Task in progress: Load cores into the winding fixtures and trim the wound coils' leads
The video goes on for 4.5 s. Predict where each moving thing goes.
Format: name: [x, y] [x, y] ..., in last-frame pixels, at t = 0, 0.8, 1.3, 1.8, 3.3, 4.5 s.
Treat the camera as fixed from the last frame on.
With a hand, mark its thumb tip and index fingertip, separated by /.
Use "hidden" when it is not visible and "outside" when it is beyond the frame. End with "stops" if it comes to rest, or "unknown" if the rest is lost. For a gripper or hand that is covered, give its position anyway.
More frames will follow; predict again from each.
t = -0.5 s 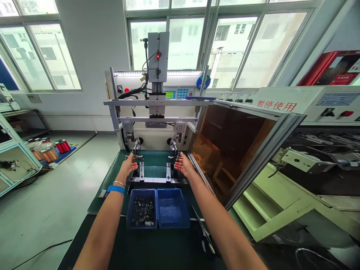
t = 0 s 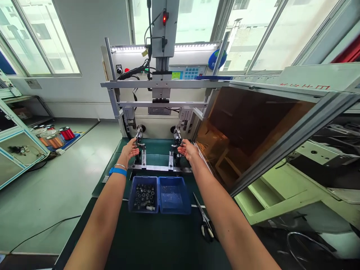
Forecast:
copper-wound stator coil: [179, 149] [154, 244] [153, 240] stops
copper-wound stator coil: hidden [137, 147] [129, 197] [148, 237] [142, 234] [142, 234]
white plastic sleeve: hidden [158, 245] [151, 240] [145, 235] hidden hidden
left hand: [136, 138]/[137, 146] [136, 135]/[137, 140] [129, 199]/[135, 193] [140, 237]/[145, 232] [144, 183]/[143, 179] [144, 187]/[139, 185]
right hand: [182, 140]/[180, 144] [152, 259]/[149, 242] [162, 230]/[160, 222] [151, 194]/[151, 194] [180, 146]/[181, 145] [180, 149]/[182, 150]

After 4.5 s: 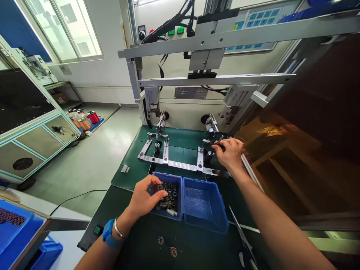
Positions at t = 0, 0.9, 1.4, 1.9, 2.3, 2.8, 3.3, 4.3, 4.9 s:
dark bare stator core: [160, 187] [160, 148] [160, 131] [159, 133] [159, 134] [158, 134] [158, 134] hidden hidden
white plastic sleeve: [169, 211] [169, 211] [169, 211] [169, 211] [169, 211] [169, 211] [169, 211] hidden [156, 124]
left hand: [165, 190]/[160, 185] [161, 150]/[160, 146] [158, 133]/[156, 131] [157, 134]/[156, 134] [157, 135]/[157, 135] [157, 135]/[158, 135] [157, 137]/[158, 135] [156, 169]/[160, 168] [157, 124]/[155, 124]
right hand: [213, 144]/[216, 145] [212, 144]/[212, 144] [212, 144]/[213, 143] [212, 144]/[212, 144] [212, 144]/[213, 143] [213, 144]/[215, 144] [212, 144]/[214, 143] [173, 212]/[172, 212] [179, 218]/[179, 216]

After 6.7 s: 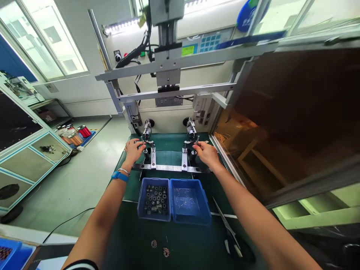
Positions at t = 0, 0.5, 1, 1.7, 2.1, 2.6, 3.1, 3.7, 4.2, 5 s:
copper-wound stator coil: [166, 252] [166, 252] [166, 252] [181, 234] [172, 216] [176, 212] [175, 213] [172, 221] [172, 212] [174, 216]
white plastic sleeve: hidden hidden hidden [187, 234] [176, 211] [176, 205] [174, 208] [178, 223] [181, 212] hidden
left hand: [144, 146]/[144, 144] [94, 228]/[94, 220] [92, 239]/[87, 228] [173, 211]/[173, 206] [170, 213]/[172, 204] [173, 212]/[174, 208] [174, 214]/[174, 208] [176, 225]/[173, 219] [173, 217]/[171, 211] [171, 215]/[169, 209]

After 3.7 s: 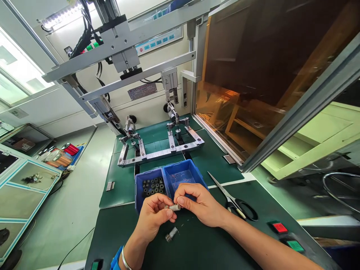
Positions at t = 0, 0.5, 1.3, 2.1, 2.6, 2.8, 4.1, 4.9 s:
copper-wound stator coil: [168, 208] [168, 199] [168, 202] [173, 205] [169, 202] [170, 202] [169, 202] [167, 200]
white plastic sleeve: [175, 208] [174, 196] hidden hidden hidden hidden hidden hidden
left hand: [173, 210]/[170, 206] [169, 203]/[166, 199] [165, 203]/[163, 197] [171, 209]/[167, 197] [168, 204]/[167, 199] [169, 206]/[167, 200] [171, 205]/[168, 199] [165, 202]/[163, 198]
right hand: [176, 198]/[177, 206] [182, 192]/[178, 192] [173, 205]/[167, 198] [178, 197]/[176, 200] [175, 204]/[172, 201] [175, 205]/[174, 203] [178, 204]/[173, 205] [173, 201]/[169, 200]

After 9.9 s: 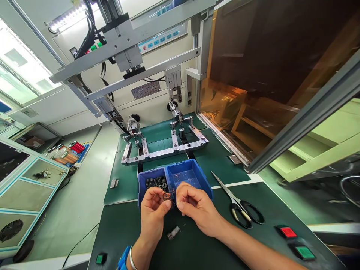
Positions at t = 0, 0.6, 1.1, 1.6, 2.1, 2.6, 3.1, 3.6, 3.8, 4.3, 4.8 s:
copper-wound stator coil: [166, 196] [174, 201] [218, 224] [218, 224] hidden hidden hidden hidden hidden hidden hidden
copper-wound stator coil: [170, 235] [170, 235] [169, 235] [162, 199] [162, 204] [162, 200] [161, 196] [151, 193] [155, 196] [166, 204] [168, 207]
white plastic sleeve: [176, 230] [176, 230] [175, 230] [164, 192] [166, 198] [167, 197] [168, 194] hidden hidden hidden hidden
left hand: [170, 201]/[161, 193] [173, 208]/[170, 199] [170, 237]/[171, 230] [164, 196]/[161, 189] [164, 201]/[163, 198] [164, 200]/[163, 198] [159, 197]/[159, 194] [148, 192]/[153, 188] [162, 201]/[161, 193] [163, 200]/[165, 197] [164, 200]/[167, 199]
right hand: [177, 201]/[182, 208] [177, 206]/[174, 204] [226, 231]/[221, 210] [170, 193]/[162, 194] [174, 194]/[170, 194] [178, 197]/[172, 195] [175, 193]/[170, 193] [168, 201]/[163, 194] [165, 203]/[161, 195] [171, 201]/[165, 194] [171, 198]/[171, 206]

